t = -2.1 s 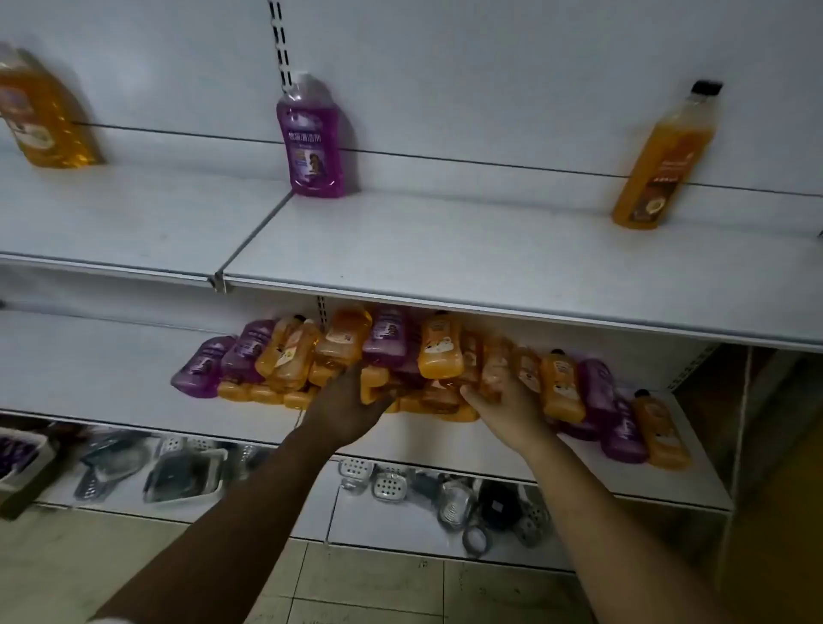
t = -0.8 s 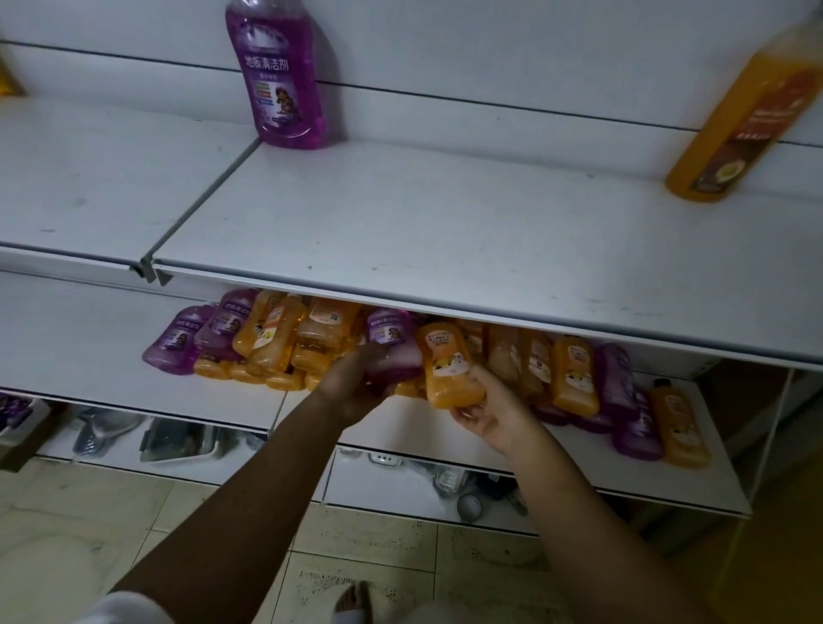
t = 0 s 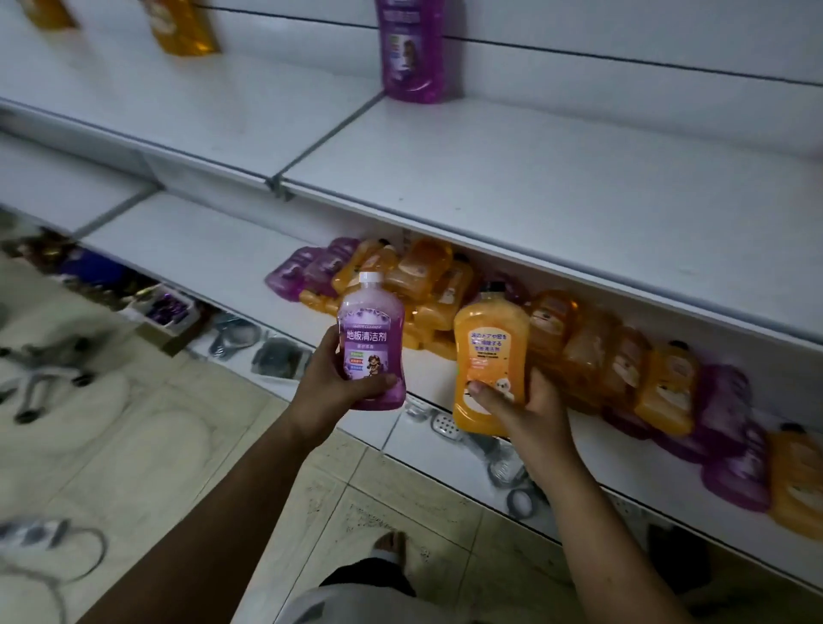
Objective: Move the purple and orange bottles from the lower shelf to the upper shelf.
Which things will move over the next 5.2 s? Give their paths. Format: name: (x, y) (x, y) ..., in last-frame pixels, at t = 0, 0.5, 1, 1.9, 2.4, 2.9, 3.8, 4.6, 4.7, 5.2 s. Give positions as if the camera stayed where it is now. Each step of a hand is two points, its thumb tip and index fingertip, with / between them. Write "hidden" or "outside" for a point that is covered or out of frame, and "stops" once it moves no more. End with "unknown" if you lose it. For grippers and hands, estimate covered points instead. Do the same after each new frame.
purple bottle with white cap: (372, 345) (155, 325) outside (173, 41) outside outside (483, 44) stops
wide orange bottle with black cap: (491, 360) (323, 304) (123, 207) (338, 54) (479, 33) (523, 46) (486, 50) (65, 45) (4, 39) outside
left hand: (394, 385)/(370, 334) (194, 365)/(143, 303) outside (184, 53)/outside outside outside outside outside outside outside
right hand: (472, 384)/(487, 362) (302, 350)/(326, 302) (90, 243)/(128, 207) (307, 92)/(346, 49) (442, 70)/(488, 34) (484, 83)/(531, 46) (447, 78)/(495, 46) (42, 81)/(69, 44) outside/(18, 40) outside

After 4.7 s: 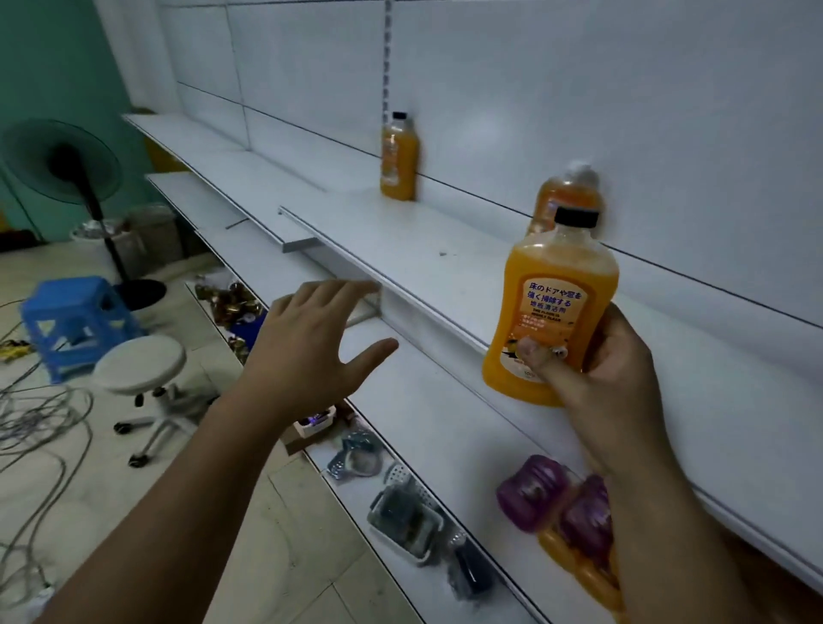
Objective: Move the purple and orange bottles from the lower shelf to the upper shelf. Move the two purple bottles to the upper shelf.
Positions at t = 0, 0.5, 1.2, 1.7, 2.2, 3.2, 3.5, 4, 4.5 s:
wide orange bottle with black cap: (552, 314) (389, 217) (396, 165) (422, 159) (433, 174) stops
left hand: (395, 339)/(375, 287) (285, 266)/(282, 232) (327, 200)/(336, 189) (350, 197)/(363, 193) (354, 207)/(365, 201) (338, 194)/(353, 194) (342, 217)/(364, 210) (378, 349)/(412, 336) (458, 476)/(485, 458)
right hand: (517, 345)/(546, 307) (353, 233)/(377, 210) (362, 165)/(393, 153) (391, 159)/(423, 147) (409, 172)/(441, 160) (378, 194)/(401, 185) (364, 235)/(381, 220) (416, 411)/(453, 399) (521, 550)/(562, 542)

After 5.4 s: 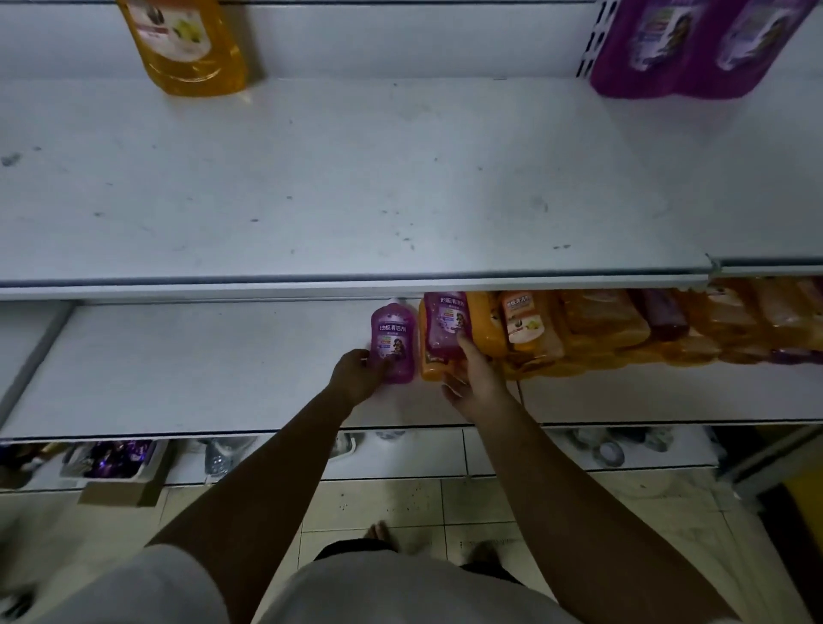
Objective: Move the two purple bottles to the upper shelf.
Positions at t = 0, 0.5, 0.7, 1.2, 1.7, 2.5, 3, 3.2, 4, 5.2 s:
purple bottle with white cap: (393, 342) (396, 343) (392, 346) (372, 363) (424, 391) outside outside outside (686, 16) (681, 21)
purple bottle with white cap: (446, 324) (445, 321) (437, 327) (450, 350) (531, 399) outside outside outside outside outside
left hand: (394, 356)/(376, 361) (396, 351)/(385, 368) (391, 352)/(379, 360) (380, 388)/(388, 373) (436, 401)/(433, 361) outside outside outside (727, 21)/outside outside
right hand: (450, 333)/(452, 353) (443, 326)/(452, 348) (434, 346)/(445, 357) (445, 385)/(440, 366) (515, 428)/(533, 387) outside outside outside (822, 50)/outside outside

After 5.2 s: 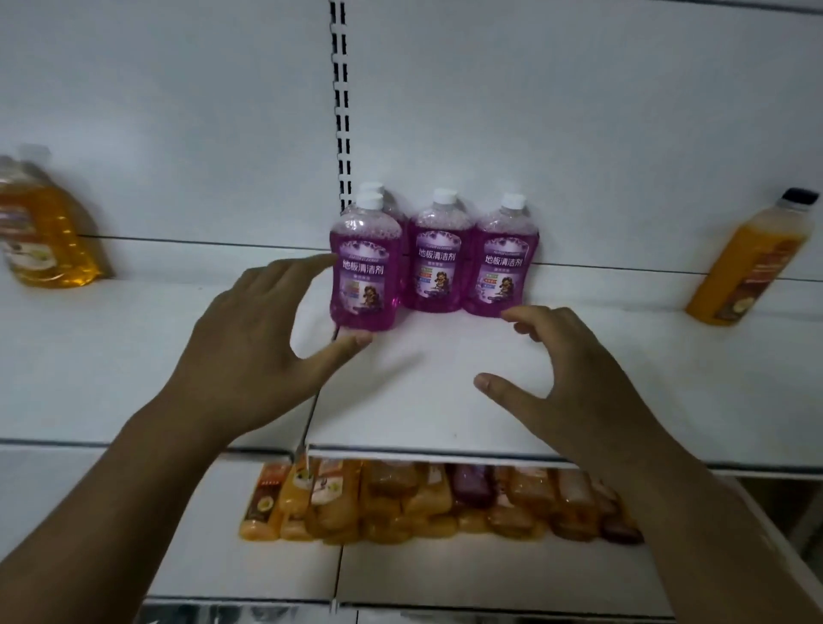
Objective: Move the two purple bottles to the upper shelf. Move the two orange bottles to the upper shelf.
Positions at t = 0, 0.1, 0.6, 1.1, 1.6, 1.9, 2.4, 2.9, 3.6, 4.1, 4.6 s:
amber bottle with white cap: (333, 493) (333, 493) (333, 493) (333, 493) (333, 493) (332, 489) (322, 519) outside outside outside outside
amber bottle with white cap: (391, 477) (391, 477) (391, 477) (391, 477) (390, 469) (393, 468) (395, 511) (403, 606) outside outside outside
left hand: (370, 333)/(333, 253) (379, 381)/(342, 299) outside/(374, 590) (334, 580)/(311, 526) (333, 506)/(317, 494) (330, 503)/(324, 490) (323, 544)/(321, 521) outside outside outside outside
right hand: (477, 378)/(503, 314) (477, 419)/(497, 347) outside/(541, 581) (425, 550)/(438, 508) (380, 466)/(411, 450) (379, 469)/(406, 463) (391, 541)/(396, 520) outside/(396, 617) outside outside outside

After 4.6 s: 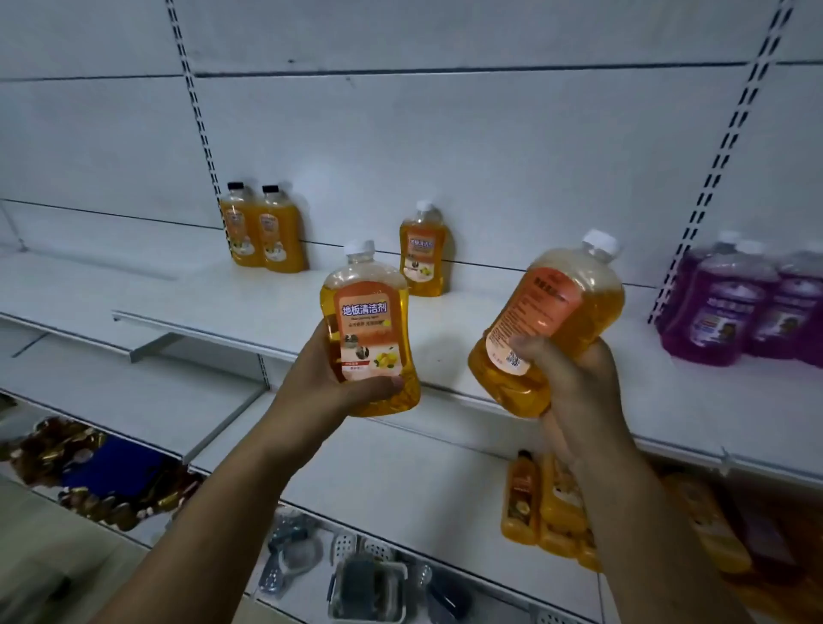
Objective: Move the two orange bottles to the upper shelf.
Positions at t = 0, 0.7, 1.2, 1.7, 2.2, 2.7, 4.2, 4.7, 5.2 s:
amber bottle with white cap: (369, 335) (405, 267) (435, 276) (471, 260) stops
amber bottle with white cap: (548, 327) (498, 260) (504, 266) (524, 266) (530, 267) (521, 265) stops
left hand: (400, 386)/(373, 325) (420, 299)/(413, 258) (442, 286)/(429, 239) (478, 261)/(481, 207) (479, 249)/(470, 214) (460, 248)/(475, 201) (428, 237)/(403, 182) (484, 362)/(485, 313) (636, 555)/(611, 482)
right hand: (504, 334)/(515, 312) (473, 230)/(527, 222) (489, 253)/(532, 228) (502, 276)/(542, 242) (507, 275)/(553, 243) (495, 272)/(546, 243) (512, 261)/(556, 238) (546, 388)/(591, 347) outside/(813, 575)

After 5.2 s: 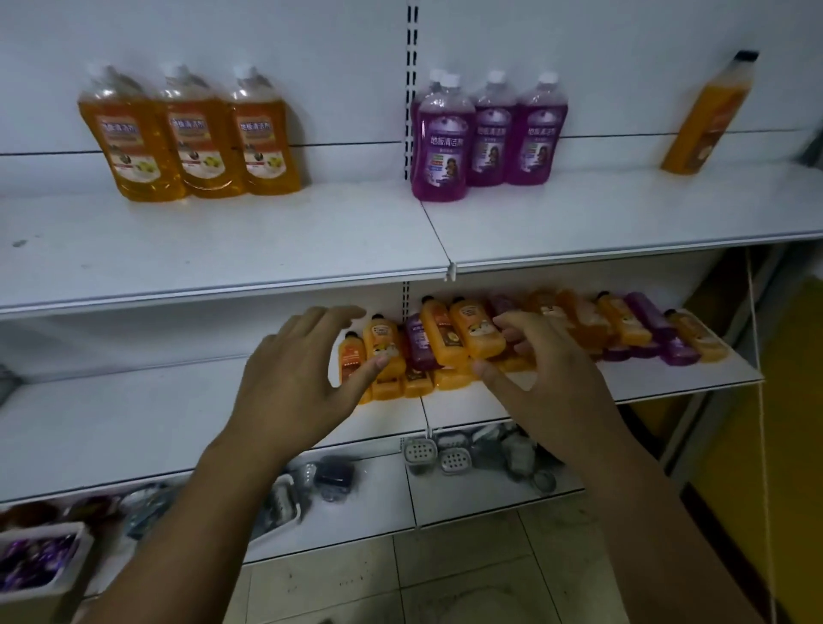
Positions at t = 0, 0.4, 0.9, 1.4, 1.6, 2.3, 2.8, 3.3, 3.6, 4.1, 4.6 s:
wide orange bottle with black cap: (385, 347) (385, 347) (385, 347) (387, 356) (392, 362) (439, 366) (656, 352) outside outside outside (781, 102)
slim orange bottle with black cap: (441, 332) (441, 332) (441, 332) (448, 341) (457, 349) (524, 347) (807, 359) outside outside outside (783, 98)
left hand: (385, 358)/(364, 313) (399, 359)/(378, 339) (400, 367)/(376, 349) (383, 353)/(367, 357) (391, 366)/(383, 367) (462, 381)/(438, 362) (664, 380)/(659, 347) outside outside outside (817, 117)/(776, 88)
right hand: (477, 364)/(494, 320) (463, 348)/(475, 321) (450, 349)/(461, 348) (454, 344)/(459, 353) (467, 356)/(459, 361) (518, 364)/(523, 350) (764, 382)/(790, 365) outside outside outside (789, 109)/(799, 88)

